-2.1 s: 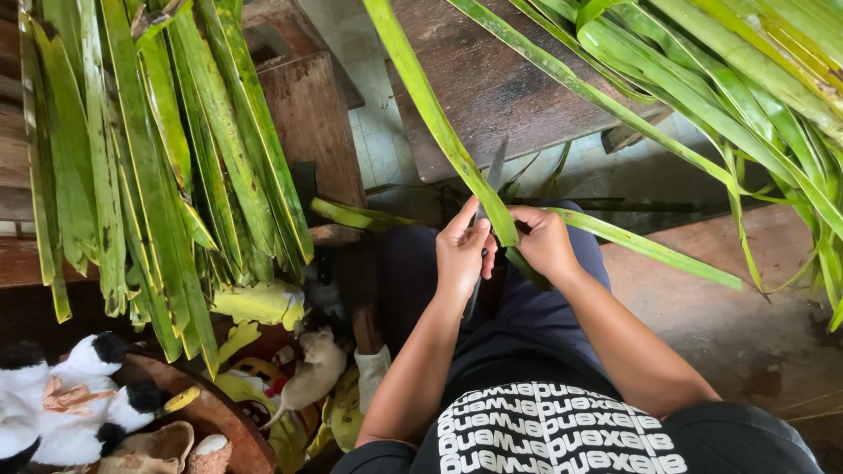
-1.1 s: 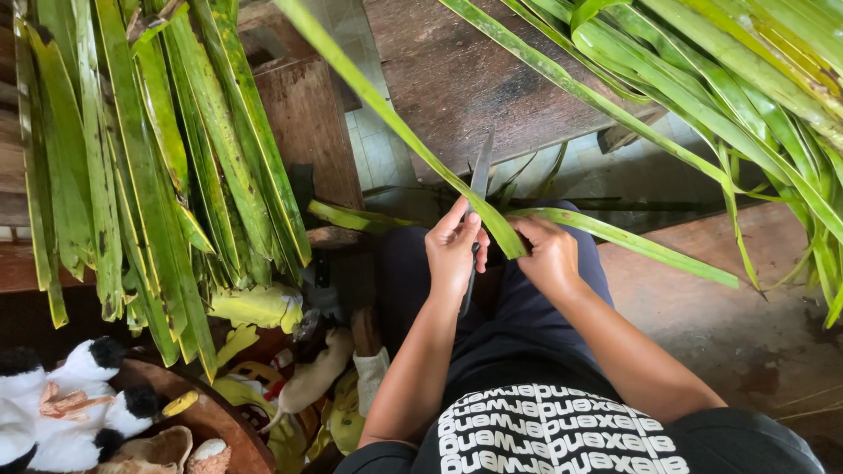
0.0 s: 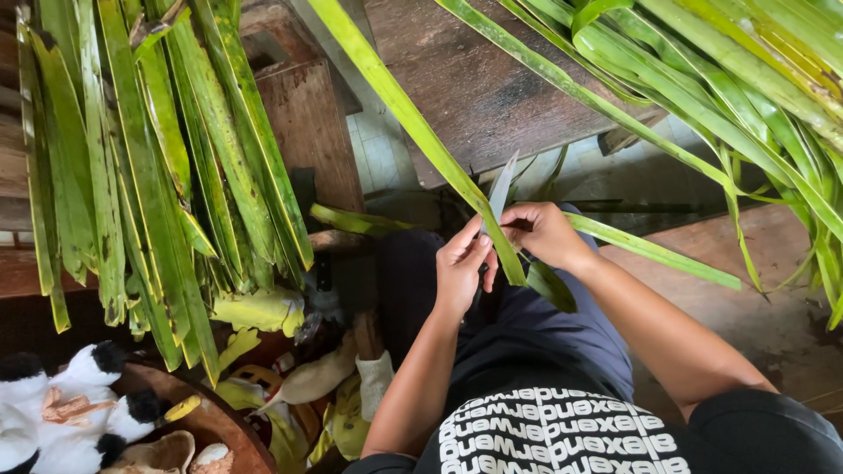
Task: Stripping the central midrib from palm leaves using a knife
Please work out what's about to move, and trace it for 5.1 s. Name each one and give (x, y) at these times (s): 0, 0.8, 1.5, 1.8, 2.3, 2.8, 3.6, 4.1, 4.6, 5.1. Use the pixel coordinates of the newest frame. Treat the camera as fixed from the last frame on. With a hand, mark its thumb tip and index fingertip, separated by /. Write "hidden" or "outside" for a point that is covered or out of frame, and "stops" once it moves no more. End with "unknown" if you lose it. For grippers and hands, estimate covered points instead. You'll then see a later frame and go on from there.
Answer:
kitchen knife with black handle: (494, 219) (496, 220) (479, 213) (485, 212) (489, 220) (491, 218) (465, 213) (489, 217) (495, 219) (495, 219)
left hand: (486, 238)/(484, 209) (494, 242)/(483, 209) (479, 233)/(471, 205) (484, 235)/(475, 207) (489, 238)/(480, 211) (489, 238)/(478, 211) (467, 232)/(454, 207) (488, 239)/(478, 208) (494, 242)/(484, 210) (494, 240)/(484, 211)

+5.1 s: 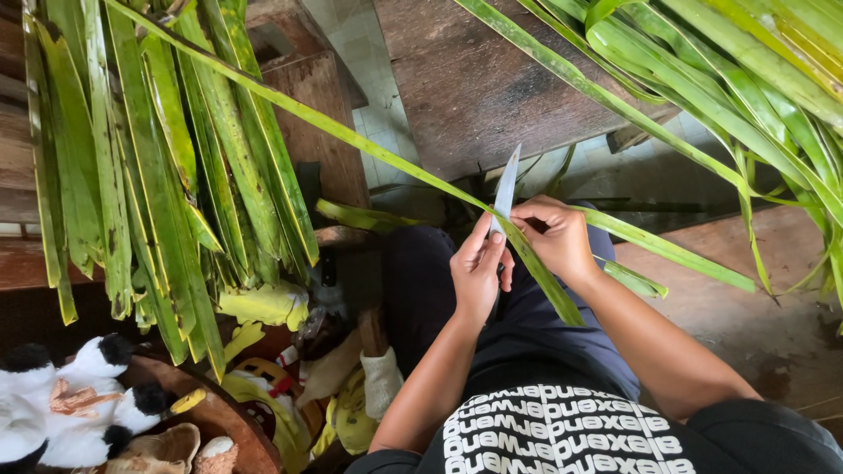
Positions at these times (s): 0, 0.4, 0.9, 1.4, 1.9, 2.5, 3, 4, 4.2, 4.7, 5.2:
kitchen knife with black handle: (501, 216) (482, 210) (499, 214) (499, 215) (476, 210) (503, 217) (502, 217) (506, 215) (507, 216) (502, 214) (509, 216)
long green palm leaf: (490, 209) (482, 210) (492, 212) (493, 216) (486, 221) (501, 220) (504, 225) (506, 226) (510, 228) (511, 230) (518, 229)
left hand: (499, 238)/(489, 208) (483, 229)/(470, 200) (497, 239)/(488, 207) (498, 239)/(488, 205) (477, 228)/(466, 199) (502, 239)/(492, 204) (501, 238)/(492, 206) (504, 238)/(493, 203) (504, 239)/(493, 204) (503, 236)/(492, 204) (509, 240)/(496, 205)

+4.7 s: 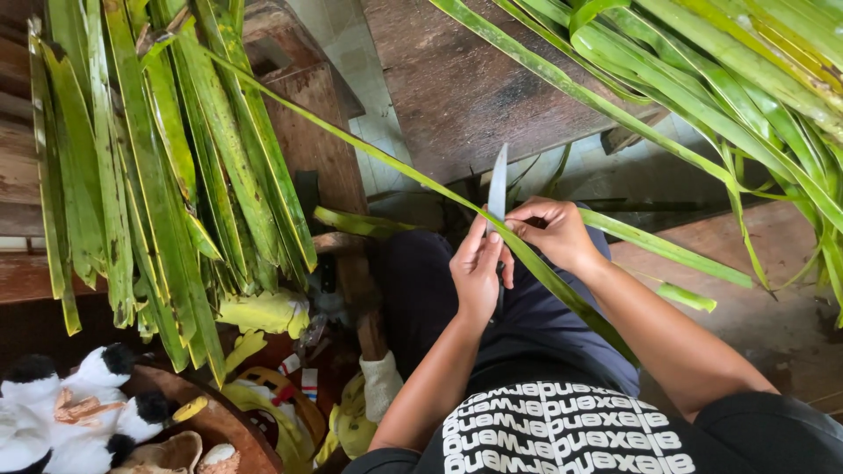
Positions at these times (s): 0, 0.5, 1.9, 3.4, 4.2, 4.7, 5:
kitchen knife with black handle: (495, 216) (502, 217) (511, 220) (513, 219) (512, 218) (504, 217) (514, 221)
long green palm leaf: (504, 232) (512, 230) (521, 240) (527, 241) (529, 249) (528, 249) (534, 253)
left hand: (497, 238)/(485, 206) (503, 241)/(489, 207) (509, 245)/(500, 212) (513, 243)/(502, 211) (510, 241)/(500, 211) (503, 240)/(492, 209) (512, 246)/(504, 211)

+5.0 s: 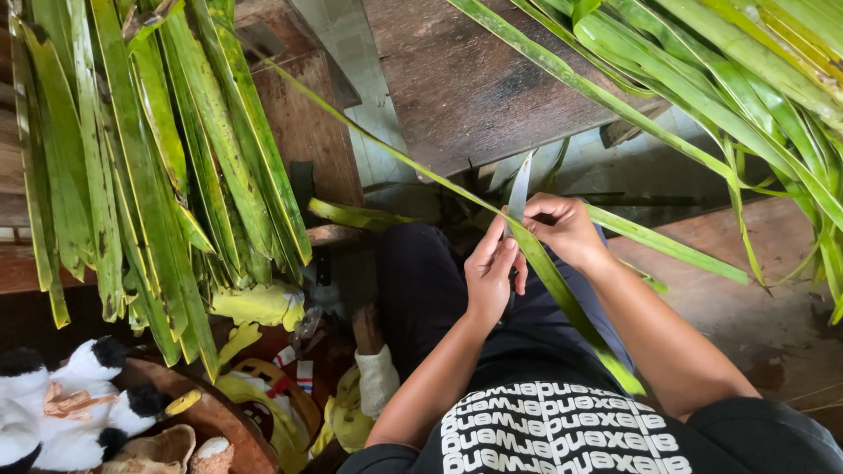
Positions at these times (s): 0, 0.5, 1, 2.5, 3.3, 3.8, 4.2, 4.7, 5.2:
kitchen knife with black handle: (514, 219) (512, 218) (495, 214) (490, 213) (508, 216) (487, 212) (504, 218) (506, 215) (495, 212)
long green palm leaf: (533, 250) (535, 255) (533, 264) (533, 263) (539, 263) (535, 260) (535, 261) (539, 265) (538, 268)
left hand: (511, 243)/(503, 208) (511, 242)/(501, 209) (496, 235)/(483, 204) (492, 233)/(479, 203) (506, 242)/(497, 209) (489, 234)/(474, 204) (503, 242)/(492, 209) (504, 239)/(492, 205) (494, 233)/(484, 200)

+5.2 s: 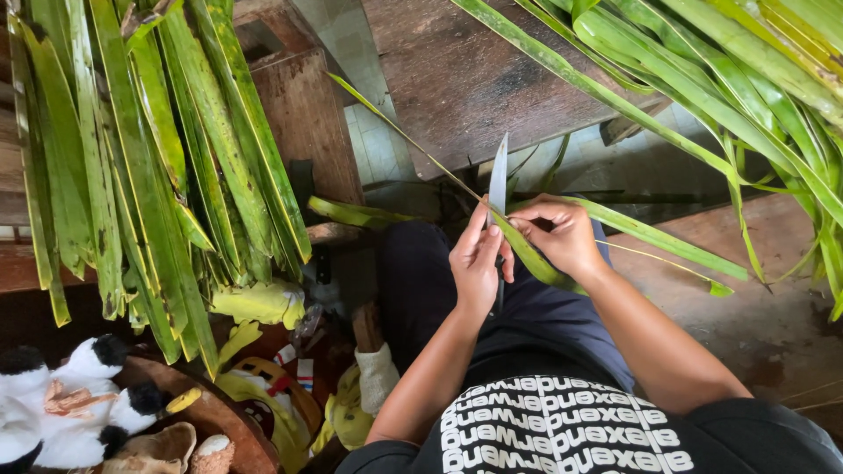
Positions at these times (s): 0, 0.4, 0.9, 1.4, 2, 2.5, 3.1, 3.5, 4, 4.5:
kitchen knife with black handle: (497, 209) (513, 213) (511, 215) (499, 211) (508, 213) (497, 211) (487, 209) (486, 208) (478, 204) (497, 208)
long green palm leaf: (539, 266) (542, 266) (544, 269) (541, 275) (541, 279) (539, 284) (536, 294) (529, 294) (530, 303) (537, 313)
left hand: (496, 231)/(485, 198) (509, 238)/(500, 204) (509, 239)/(501, 204) (497, 232)/(489, 199) (505, 238)/(497, 202) (495, 232)/(485, 199) (488, 231)/(475, 197) (486, 231)/(475, 198) (478, 225)/(465, 195) (495, 234)/(483, 201)
right hand: (515, 226)/(514, 221) (519, 225)/(513, 221) (518, 225)/(519, 222) (519, 228)/(518, 222) (513, 222)/(513, 217) (509, 224)/(509, 221) (494, 223)/(491, 214) (496, 216)/(495, 205) (504, 223)/(503, 215) (502, 218)/(500, 208)

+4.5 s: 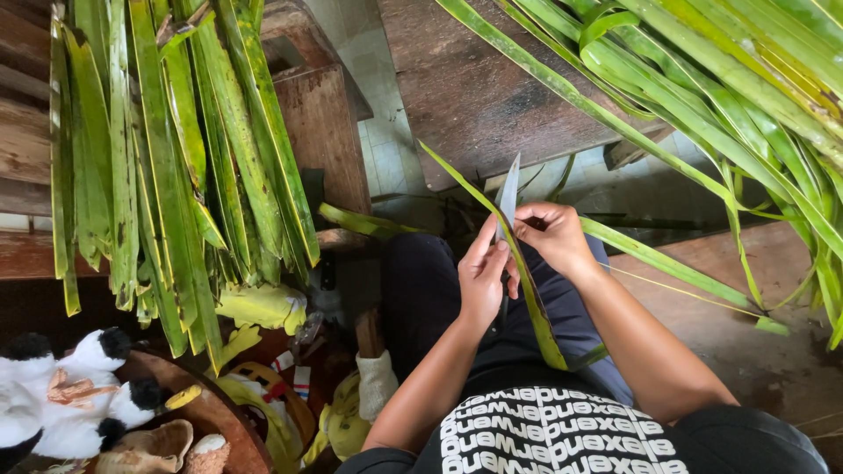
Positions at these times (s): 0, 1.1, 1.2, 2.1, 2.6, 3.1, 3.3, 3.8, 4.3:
kitchen knife with black handle: (504, 221) (504, 222) (503, 221) (493, 220) (486, 219) stops
long green palm leaf: (541, 325) (541, 340) (537, 340) (531, 341) (526, 343) (526, 343) (527, 343) (520, 343) (515, 347)
left hand: (503, 247)/(492, 214) (503, 244)/(494, 211) (501, 244)/(491, 212) (493, 241)/(482, 210) (486, 238)/(472, 208) (486, 237)/(472, 207) (487, 238)/(473, 208) (478, 236)/(463, 206) (482, 242)/(468, 211)
right hand: (509, 232)/(508, 222) (508, 233)/(509, 220) (508, 231)/(509, 221) (502, 228)/(497, 217) (502, 233)/(500, 223) (496, 227)/(488, 216) (498, 227)/(492, 214) (492, 234)/(484, 223) (491, 233)/(484, 222)

